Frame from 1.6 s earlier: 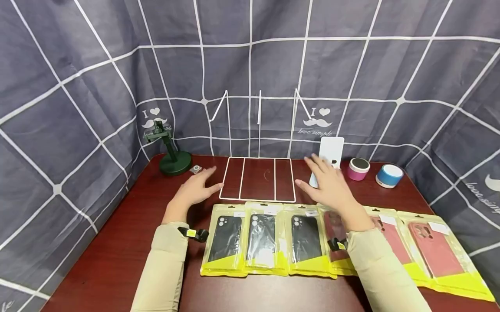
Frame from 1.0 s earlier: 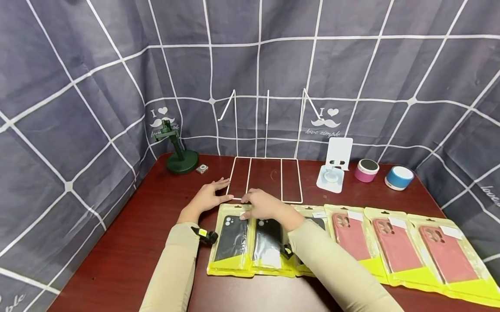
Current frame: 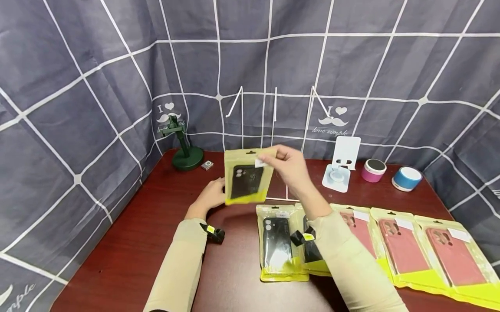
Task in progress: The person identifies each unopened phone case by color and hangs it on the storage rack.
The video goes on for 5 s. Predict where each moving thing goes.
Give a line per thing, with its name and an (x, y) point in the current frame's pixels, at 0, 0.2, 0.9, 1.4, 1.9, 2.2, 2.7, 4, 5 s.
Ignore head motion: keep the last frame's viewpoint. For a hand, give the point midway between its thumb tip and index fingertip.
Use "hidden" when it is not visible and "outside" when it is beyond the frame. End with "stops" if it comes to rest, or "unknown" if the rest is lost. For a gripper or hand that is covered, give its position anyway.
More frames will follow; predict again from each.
black phone case in yellow pouch: (248, 178) (268, 163) (282, 151) (277, 143) (275, 128) (276, 125) stops
right hand: (263, 156) (279, 138) (289, 121) (286, 115) (287, 104) (288, 102) (292, 106) (284, 215) (289, 203)

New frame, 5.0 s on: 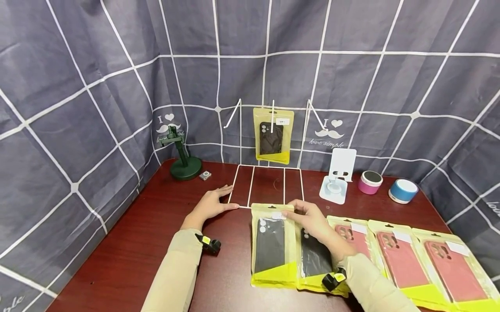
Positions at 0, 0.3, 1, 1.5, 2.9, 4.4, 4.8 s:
black phone case in yellow pouch: (273, 244) (272, 236) (279, 182) (274, 166) (272, 159) (273, 141) (273, 141)
right hand: (286, 213) (289, 205) (291, 155) (290, 136) (293, 136) (297, 126) (305, 148)

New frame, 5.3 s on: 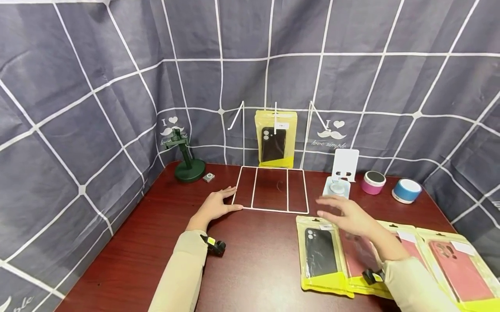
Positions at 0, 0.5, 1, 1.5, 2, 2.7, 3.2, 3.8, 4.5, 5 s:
black phone case in yellow pouch: (321, 254) (321, 254) (324, 255) (321, 249) (312, 246) (315, 233) (317, 226) (314, 220) (283, 189) (274, 161)
right hand: (320, 207) (328, 224) (330, 227) (330, 221) (328, 218) (337, 204) (340, 197) (334, 192) (305, 161) (291, 134)

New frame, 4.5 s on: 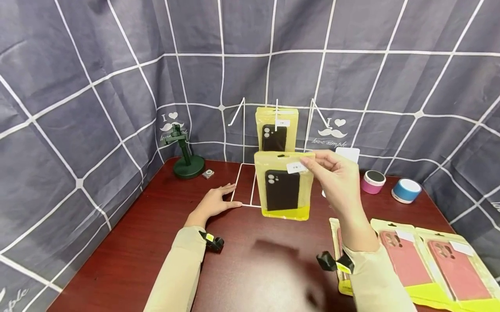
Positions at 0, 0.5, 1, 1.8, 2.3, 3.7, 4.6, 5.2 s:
black phone case in yellow pouch: (284, 186) (275, 158) (276, 153) (275, 144) stops
pink phone case in yellow pouch: (341, 253) (341, 253) (341, 253) (341, 253) (341, 253) (341, 253) (363, 260) (361, 253)
right hand: (306, 158) (293, 131) (294, 127) (296, 123) (306, 125) (364, 224) (368, 230) (365, 216)

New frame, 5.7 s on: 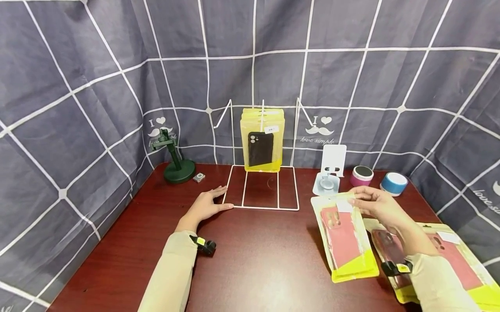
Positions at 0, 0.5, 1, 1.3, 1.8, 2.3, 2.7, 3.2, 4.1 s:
pink phone case in yellow pouch: (342, 237) (334, 222) (328, 196) (317, 167) (310, 153) (305, 138) (302, 136) stops
right hand: (352, 199) (353, 187) (351, 165) (343, 139) (333, 126) (327, 117) (326, 117) (341, 148) (372, 223)

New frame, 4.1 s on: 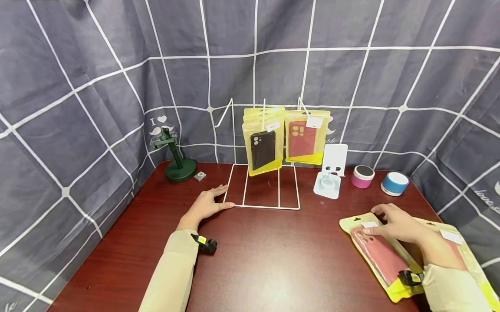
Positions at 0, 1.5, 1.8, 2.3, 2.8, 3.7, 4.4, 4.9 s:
pink phone case in yellow pouch: (381, 254) (364, 224) (361, 216) (330, 182) (316, 162) (305, 146) stops
right hand: (373, 223) (367, 198) (365, 191) (342, 158) (330, 140) (320, 133) (321, 132) (353, 127)

